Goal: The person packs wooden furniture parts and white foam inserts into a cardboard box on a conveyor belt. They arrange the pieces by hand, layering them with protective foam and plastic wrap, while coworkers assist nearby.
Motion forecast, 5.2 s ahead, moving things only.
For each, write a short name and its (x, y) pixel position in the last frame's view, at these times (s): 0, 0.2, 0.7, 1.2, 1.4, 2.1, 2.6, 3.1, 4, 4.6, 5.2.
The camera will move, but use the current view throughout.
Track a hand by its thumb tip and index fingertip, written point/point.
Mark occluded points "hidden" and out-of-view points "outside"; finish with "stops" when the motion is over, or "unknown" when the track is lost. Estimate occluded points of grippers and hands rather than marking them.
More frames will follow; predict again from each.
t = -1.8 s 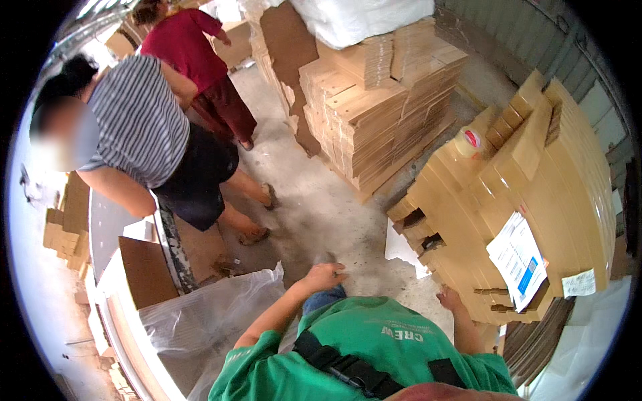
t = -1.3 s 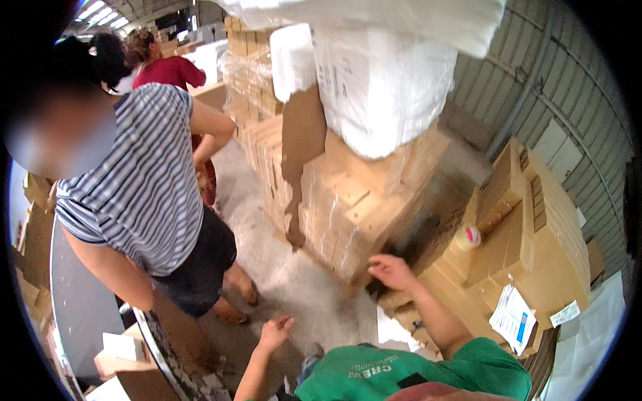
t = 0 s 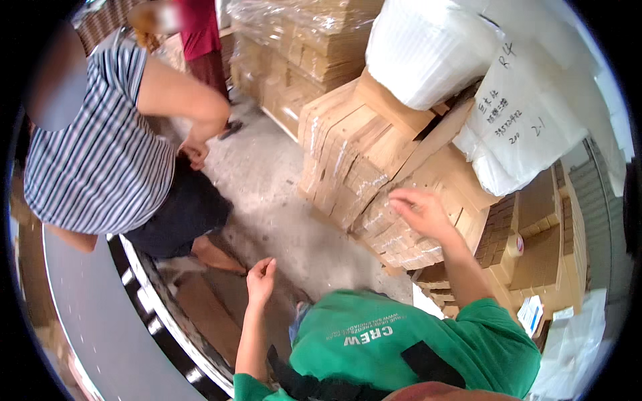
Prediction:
plain plastic bag of white foam inserts: (421, 50) (421, 50) (408, 34) (414, 39) (398, 31) (283, 73) (316, 117) (410, 227) (406, 385) (327, 339) (306, 391)
left hand: (280, 260)/(278, 259) (282, 226)/(282, 224) (294, 138)/(298, 141) (297, 119)/(304, 126) (283, 117)/(291, 125) (250, 110)/(269, 123) (288, 176)/(303, 189) (322, 232)/(330, 241) (355, 224)/(364, 236) (319, 212)/(321, 221) (355, 167)/(356, 176)
right hand: (397, 206)/(395, 200) (414, 87)/(422, 63) (418, 16)/(431, 17) (438, 12)/(459, 19) outside/(445, 10) (202, 112)/(230, 129) (164, 204)/(209, 220) outside/(298, 380) outside (342, 376)/(331, 373) (367, 352)/(363, 353)

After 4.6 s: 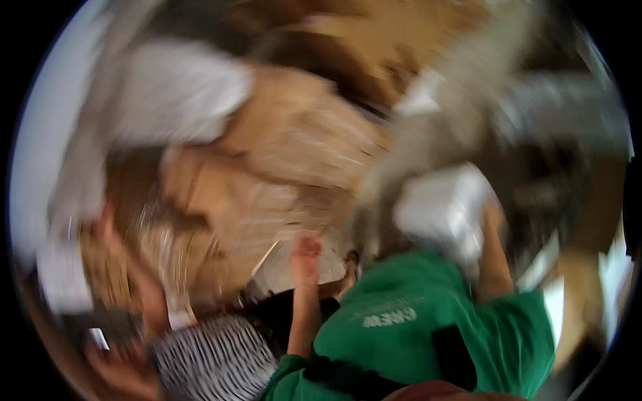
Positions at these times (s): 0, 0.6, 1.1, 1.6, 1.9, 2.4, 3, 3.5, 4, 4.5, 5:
plain plastic bag of white foam inserts: (443, 211) (508, 227) stops
bag of white foam with handwritten label: (176, 92) (176, 92) (176, 92) (172, 88) (175, 70) (410, 24) (461, 248) (443, 284) (440, 268) (466, 281) hidden
left hand: (296, 240)/(304, 238) (246, 220)/(255, 217) (214, 191)/(220, 188) (124, 140)/(138, 132) (132, 105)/(144, 95) outside (480, 209)/(479, 204) (482, 295)/(491, 287) (466, 307)/(479, 282) (482, 276)/(489, 262) (337, 158)/(342, 161)
right hand: (487, 189)/(485, 201) (459, 163)/(461, 167) (387, 117)/(391, 111) (148, 19)/(166, 11) (181, 17)/(176, 28) (493, 104)/(464, 77) (451, 290)/(451, 273) (419, 330)/(426, 324) (420, 324)/(419, 316) (433, 305)/(429, 303) (479, 219)/(478, 223)

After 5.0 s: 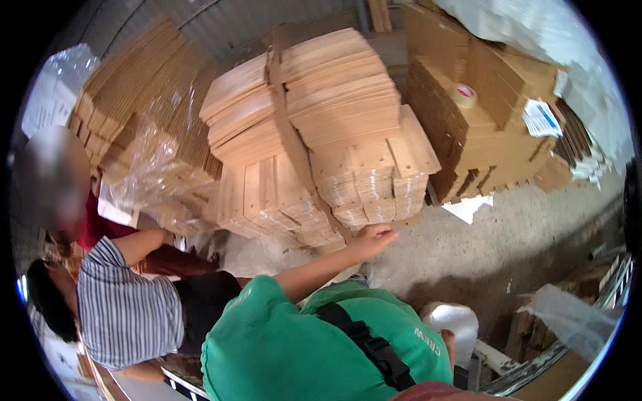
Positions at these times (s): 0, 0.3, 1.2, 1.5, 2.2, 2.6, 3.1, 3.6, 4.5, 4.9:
bunch of drilled wooden panels: (242, 120) (242, 120) (242, 120) (248, 115) (255, 121) (251, 129) (217, 168) (223, 235) (199, 228) (191, 186)
bunch of drilled wooden panels: (343, 102) (343, 102) (343, 102) (343, 102) (343, 102) (343, 102) (343, 102) (343, 102) (339, 103) (363, 112)
left hand: (396, 235)/(394, 236) (303, 229)/(309, 231) (223, 155)/(205, 141) (224, 154)/(217, 128) (229, 155)/(224, 144) (202, 151)/(212, 150) (192, 168)/(217, 168) (205, 242)/(218, 238) (183, 240)/(198, 233) (163, 212)/(166, 199)
right hand: (442, 329)/(439, 331) (453, 203)/(449, 205) (321, 242)/(323, 244) (248, 163)/(250, 166) (251, 120)/(265, 132) (241, 133)/(249, 134) (214, 178)/(226, 166) (402, 100)/(414, 80) (380, 91)/(391, 100) (417, 104)/(412, 102)

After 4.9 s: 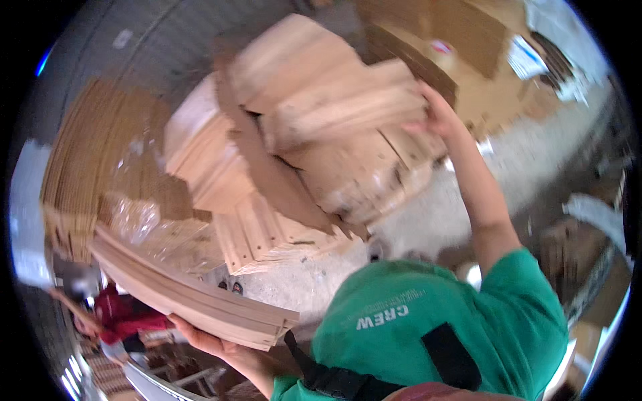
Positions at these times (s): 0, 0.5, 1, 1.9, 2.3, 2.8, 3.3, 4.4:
bunch of drilled wooden panels: (191, 291) (419, 122) (550, 145) (610, 139) hidden hidden hidden hidden
bunch of drilled wooden panels: (346, 108) (482, 128) (607, 196) hidden hidden hidden hidden hidden
translucent plastic wrap sheet: (597, 221) (597, 221) (597, 221) (618, 235) hidden hidden hidden hidden
left hand: (175, 319)/(170, 297) (399, 122)/(400, 109) (559, 131)/(560, 138) unknown
right hand: (413, 88)/(404, 84) (497, 149)/(482, 140) (587, 210)/(588, 208) (598, 253)/(600, 251) unknown

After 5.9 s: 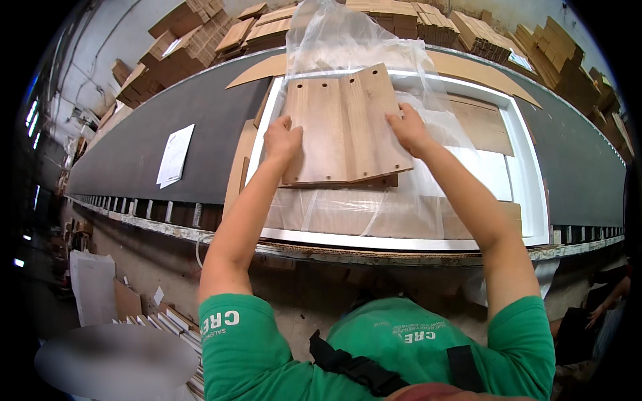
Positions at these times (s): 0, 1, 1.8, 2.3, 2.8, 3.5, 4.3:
bunch of drilled wooden panels: (373, 125) (413, 132) (406, 133) (410, 134) (398, 133) (379, 130) hidden
left hand: (298, 129)/(287, 121) (370, 183)/(369, 152) (314, 184)/(307, 154) (293, 182)/(295, 159) (304, 183)/(309, 163) (405, 143)/(408, 132) (498, 278)/(494, 263)
right hand: (385, 116)/(392, 113) (431, 133)/(431, 130) (426, 192)/(421, 164) (424, 182)/(419, 161) (417, 183)/(412, 155) (538, 244)/(550, 235) (505, 373)/(505, 369)

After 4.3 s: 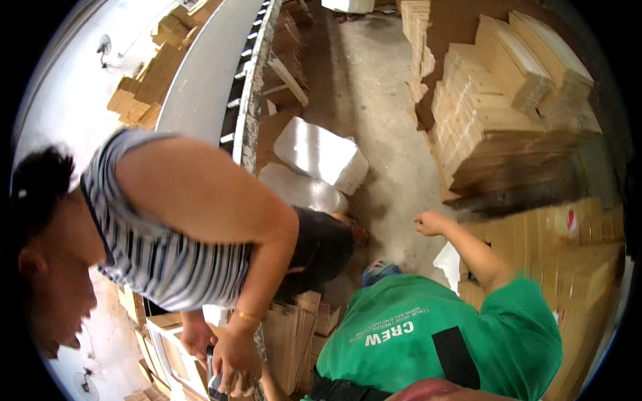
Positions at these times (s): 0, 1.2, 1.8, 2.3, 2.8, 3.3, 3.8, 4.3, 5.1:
bunch of narrow wooden slats: hidden hidden hidden hidden hidden (307, 37) (346, 59) (394, 91) (390, 311)
left hand: (257, 342)/(249, 341) (266, 51)/(263, 49) (276, 33)/(273, 32) (275, 35)/(274, 35) (274, 36)/(276, 37) (310, 32)/(308, 37) (337, 59)/(341, 66) (385, 92)/(390, 101) (370, 300)/(377, 302)
right hand: (415, 229)/(414, 221) (363, 77)/(365, 77) (299, 33)/(302, 29) (291, 43)/(292, 40) (294, 39)/(295, 40) (317, 28)/(321, 28) (339, 37)/(328, 44) (321, 93)/(317, 100) (383, 255)/(366, 290)

